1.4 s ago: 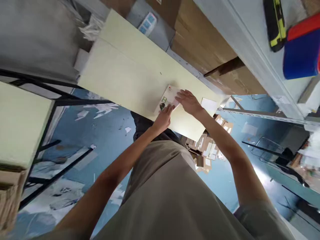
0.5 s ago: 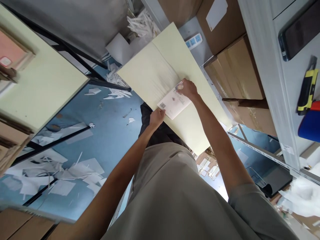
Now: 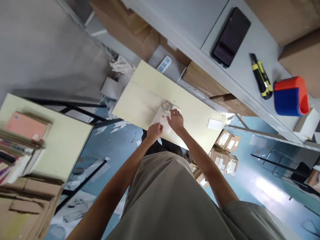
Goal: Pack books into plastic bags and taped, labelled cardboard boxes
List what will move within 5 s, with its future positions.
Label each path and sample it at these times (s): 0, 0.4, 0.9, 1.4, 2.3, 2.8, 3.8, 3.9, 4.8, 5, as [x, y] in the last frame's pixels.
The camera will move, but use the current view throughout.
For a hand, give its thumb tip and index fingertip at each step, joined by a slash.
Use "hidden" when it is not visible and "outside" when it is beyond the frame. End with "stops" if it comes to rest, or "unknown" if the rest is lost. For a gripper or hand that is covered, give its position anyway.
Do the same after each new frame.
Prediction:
yellow and black utility knife: [262, 77] [262, 77] [259, 74] [229, 94] [166, 112] [163, 108] [157, 116] [156, 119] [165, 137] [181, 130]
left hand: [162, 126]/[162, 128] [199, 110]/[198, 112] [260, 84]/[262, 86] [170, 105]/[172, 104] [153, 111]/[160, 106] [151, 107]/[161, 104] [153, 107]/[161, 105] [153, 108]/[160, 105] [153, 117]/[159, 110] [162, 121]/[167, 118]
right hand: [168, 116]/[169, 111] [205, 109]/[204, 104] [256, 83]/[262, 70] [224, 104]/[227, 93] [164, 116]/[167, 111] [163, 112]/[165, 107] [157, 123]/[158, 117] [156, 126]/[156, 120] [164, 143]/[165, 137] [179, 137]/[182, 127]

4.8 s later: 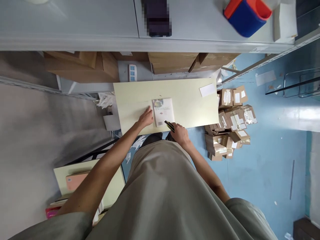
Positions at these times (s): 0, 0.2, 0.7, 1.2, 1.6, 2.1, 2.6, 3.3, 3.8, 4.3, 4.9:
white book in clear plastic bag: [163, 112] [163, 112] [163, 112] [163, 112] [165, 110] [164, 111] [158, 109] [160, 101] [161, 98] [162, 98] [164, 99]
yellow and black utility knife: [170, 126] [177, 111] [202, 22] [198, 8] [203, 14] stops
left hand: [152, 118]/[153, 110] [160, 116]/[163, 111] [197, 51]/[202, 46] [176, 73]/[179, 70] [159, 117]/[158, 111] [158, 117]/[158, 113] [152, 110]/[148, 108] [154, 108]/[156, 103] [164, 113]/[163, 107] [155, 105]/[146, 96] [151, 104]/[152, 102]
right hand: [173, 131]/[171, 126] [178, 117]/[176, 109] [204, 37]/[206, 21] [203, 24]/[196, 17] [174, 110]/[172, 107] [167, 113]/[169, 114] [158, 110]/[160, 110] [167, 103]/[163, 100] [155, 106]/[157, 107] unknown

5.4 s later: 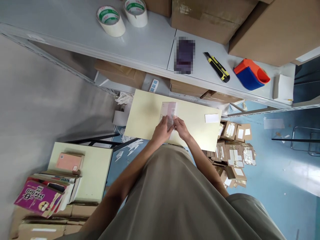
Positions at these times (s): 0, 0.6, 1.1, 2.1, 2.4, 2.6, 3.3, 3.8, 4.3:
white book in clear plastic bag: [169, 113] [167, 121] [165, 120] [145, 114] [147, 108] stops
small cardboard box with white labels: [44, 232] [44, 232] [44, 232] [44, 232] [44, 232] [44, 232] [44, 232] [44, 232] outside
left hand: [173, 126]/[169, 116] [161, 123]/[163, 121] [154, 124]/[159, 118] unknown
right hand: [173, 115]/[174, 124] [178, 123]/[178, 118] [176, 125]/[175, 123] [146, 116]/[148, 116] [146, 112]/[150, 111] [145, 116]/[149, 114] [136, 158]/[138, 151] [96, 209]/[102, 197] outside

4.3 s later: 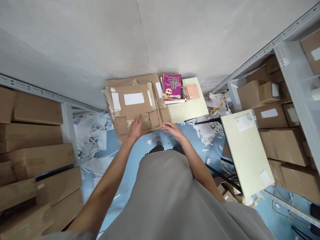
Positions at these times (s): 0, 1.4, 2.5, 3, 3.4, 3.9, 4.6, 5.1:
small cardboard box with white labels: [134, 107] [145, 102] [226, 139] [253, 153] [260, 151] [265, 147] [272, 150] [273, 150]
left hand: [148, 129]/[145, 118] [156, 123]/[154, 111] [218, 126]/[211, 123] [249, 138]/[245, 134] [254, 136]/[250, 134] [258, 134]/[254, 134] [279, 136]/[268, 133] [271, 138]/[264, 132]
right hand: [161, 125]/[161, 124] [159, 118]/[161, 117] [245, 157]/[240, 153] [260, 174]/[259, 172] [267, 171]/[265, 172] [270, 162]/[265, 160] [287, 163]/[275, 160] [295, 164]/[279, 158]

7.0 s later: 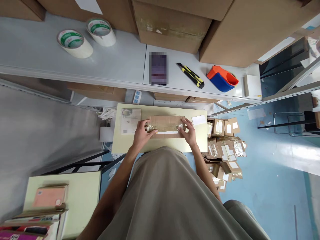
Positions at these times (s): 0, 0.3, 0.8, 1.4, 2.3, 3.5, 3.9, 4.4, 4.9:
orange and blue tape dispenser: [222, 79] [222, 79] [222, 79] [222, 79] hidden [148, 146] [147, 149] [157, 148] [149, 143]
left hand: [156, 130]/[150, 122] [157, 135]/[152, 127] [157, 132]/[153, 128] [171, 116]/[172, 113] [195, 117]/[194, 113] [131, 144]/[137, 141] [135, 143]/[140, 144] [140, 135]/[141, 138] unknown
right hand: [178, 127]/[180, 120] [176, 131]/[177, 125] [177, 133]/[178, 126] [191, 120]/[193, 113] unknown

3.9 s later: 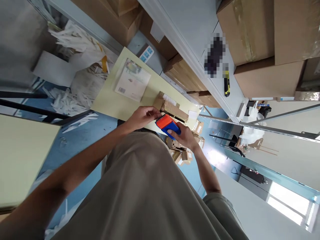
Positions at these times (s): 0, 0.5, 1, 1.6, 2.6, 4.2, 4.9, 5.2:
orange and blue tape dispenser: [168, 126] [183, 129] [174, 121] [176, 122] [180, 121] [194, 127] [190, 127] [194, 127]
small cardboard box with white labels: [171, 109] [171, 109] [171, 109] [168, 108] [170, 110] [184, 117] [188, 118] [188, 118]
left hand: [164, 115]/[159, 117] [155, 107]/[151, 110] unknown
right hand: [166, 131]/[172, 130] [180, 130]/[190, 136] [170, 121]/[180, 128] [172, 122]/[182, 127] [177, 121]/[183, 125] [193, 127]/[194, 127] [185, 130]/[185, 128] [193, 129]/[195, 129]

